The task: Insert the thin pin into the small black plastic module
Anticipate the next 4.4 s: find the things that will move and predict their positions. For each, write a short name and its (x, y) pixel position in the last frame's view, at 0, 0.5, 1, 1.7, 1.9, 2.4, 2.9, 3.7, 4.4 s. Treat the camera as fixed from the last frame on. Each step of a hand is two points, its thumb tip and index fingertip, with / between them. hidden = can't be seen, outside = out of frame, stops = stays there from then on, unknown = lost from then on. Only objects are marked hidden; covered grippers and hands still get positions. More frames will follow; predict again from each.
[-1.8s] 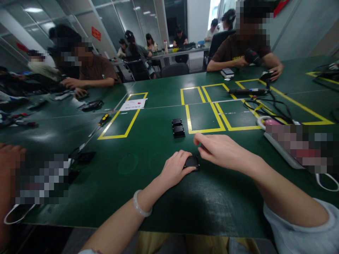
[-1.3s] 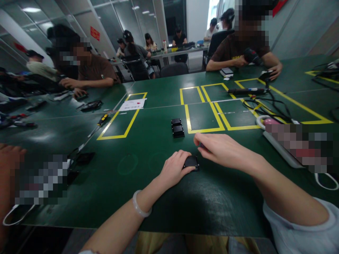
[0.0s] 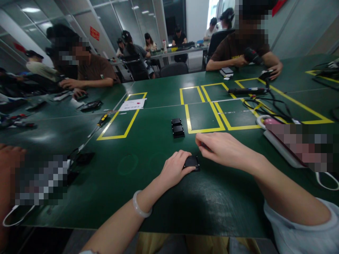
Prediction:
right hand: (203, 146)/(203, 148) (199, 146)/(202, 148) (198, 146)/(201, 148) (196, 151)/(205, 155) (198, 153)/(204, 157) (195, 156)/(200, 157) (199, 156)/(201, 158) (194, 153)/(201, 156) (197, 153)/(200, 153)

